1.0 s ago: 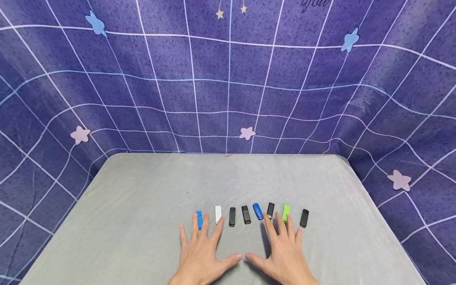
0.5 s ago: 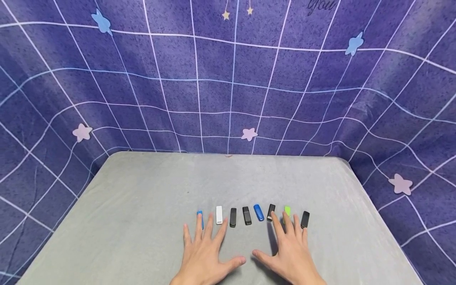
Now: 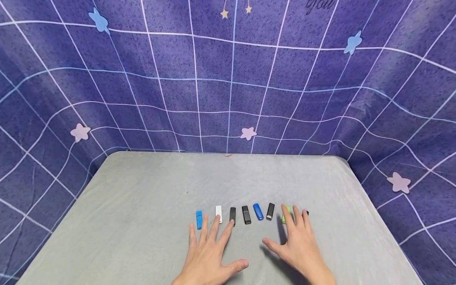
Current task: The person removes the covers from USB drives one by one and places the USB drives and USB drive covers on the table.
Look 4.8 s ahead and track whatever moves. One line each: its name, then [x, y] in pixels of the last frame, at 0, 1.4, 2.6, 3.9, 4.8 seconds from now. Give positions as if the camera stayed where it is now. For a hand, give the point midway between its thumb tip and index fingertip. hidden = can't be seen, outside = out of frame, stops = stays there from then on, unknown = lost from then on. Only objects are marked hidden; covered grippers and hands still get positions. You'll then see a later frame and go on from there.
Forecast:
black USB drive: [307, 214] [302, 214] [310, 213] [278, 217] [251, 235]
small black USB cap: hidden [301, 212] [305, 208] [269, 212] [241, 231]
left hand: [235, 239] [234, 241] [231, 241] [215, 219] [231, 231]
right hand: [269, 222] [296, 212] [299, 212] [266, 216] [239, 237]

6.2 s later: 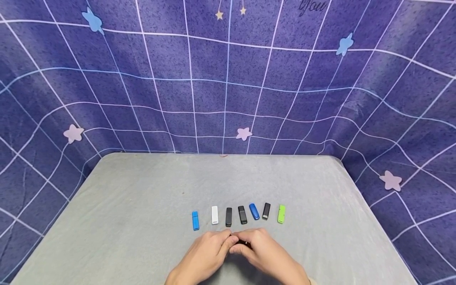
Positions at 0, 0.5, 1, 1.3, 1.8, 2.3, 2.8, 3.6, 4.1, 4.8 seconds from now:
black USB drive: [244, 242] [246, 245] [248, 240] [248, 239] [249, 241] [250, 237] [249, 235] [249, 235] [250, 230] [248, 224]
left hand: [229, 244] [226, 246] [226, 242] [226, 242] [225, 244] [226, 240] [227, 237] [226, 241] [231, 238] [232, 233]
right hand: [223, 248] [228, 253] [230, 247] [230, 245] [231, 247] [232, 242] [232, 240] [230, 242] [233, 237] [231, 232]

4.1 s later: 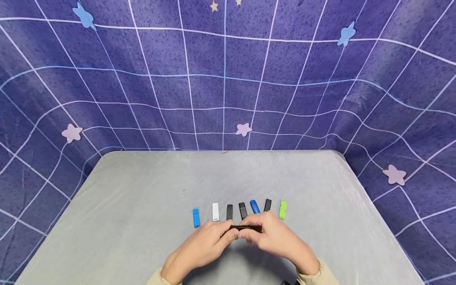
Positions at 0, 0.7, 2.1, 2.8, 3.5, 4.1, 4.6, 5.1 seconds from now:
black USB drive: [249, 228] [248, 222] [246, 224] [263, 211] [278, 199] [275, 197] [277, 199] [282, 196]
small black USB cap: [234, 227] [232, 223] [233, 225] [221, 215] [208, 206] [218, 206] [214, 204] [223, 201]

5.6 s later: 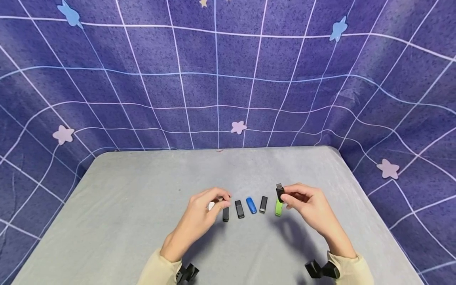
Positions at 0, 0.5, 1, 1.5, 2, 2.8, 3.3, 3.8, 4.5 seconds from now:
black USB drive: [281, 193] [286, 190] [288, 187] [287, 184] [287, 180] [286, 177] [285, 182] [284, 187] [283, 187]
small black USB cap: [229, 197] [237, 194] [248, 188] [254, 180] [264, 174] [271, 172] [273, 179] [274, 181] [276, 181]
left hand: [225, 202] [236, 194] [246, 189] [250, 183] [258, 176] [267, 171] [268, 178] [269, 182] [272, 182]
right hand: [276, 195] [280, 192] [283, 187] [283, 183] [283, 180] [282, 177] [282, 183] [281, 187] [281, 188]

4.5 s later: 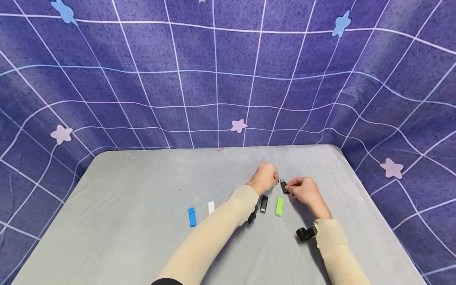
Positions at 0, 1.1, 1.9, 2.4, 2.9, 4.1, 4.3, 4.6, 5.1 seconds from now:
left hand: [273, 182] [274, 178] [271, 181] [260, 185] [253, 199] [220, 217] [217, 218] [211, 217] [209, 210]
right hand: [282, 187] [282, 188] [285, 189] [286, 189] [281, 196] [272, 203] [273, 204] [274, 206] [267, 202]

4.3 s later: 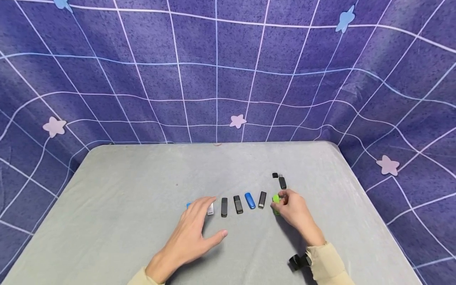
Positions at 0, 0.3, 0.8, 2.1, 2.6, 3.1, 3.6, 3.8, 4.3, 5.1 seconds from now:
green USB drive: [276, 202] [279, 201] [276, 197] [243, 215] [242, 219] [241, 218] [242, 219] [242, 219] [239, 221] [242, 224]
left hand: [216, 214] [211, 213] [209, 206] [236, 212] [234, 223] [232, 224] [232, 224] [232, 223] [231, 228] [231, 232]
right hand: [271, 200] [272, 202] [267, 199] [232, 218] [230, 223] [230, 222] [231, 224] [231, 224] [229, 227] [231, 232]

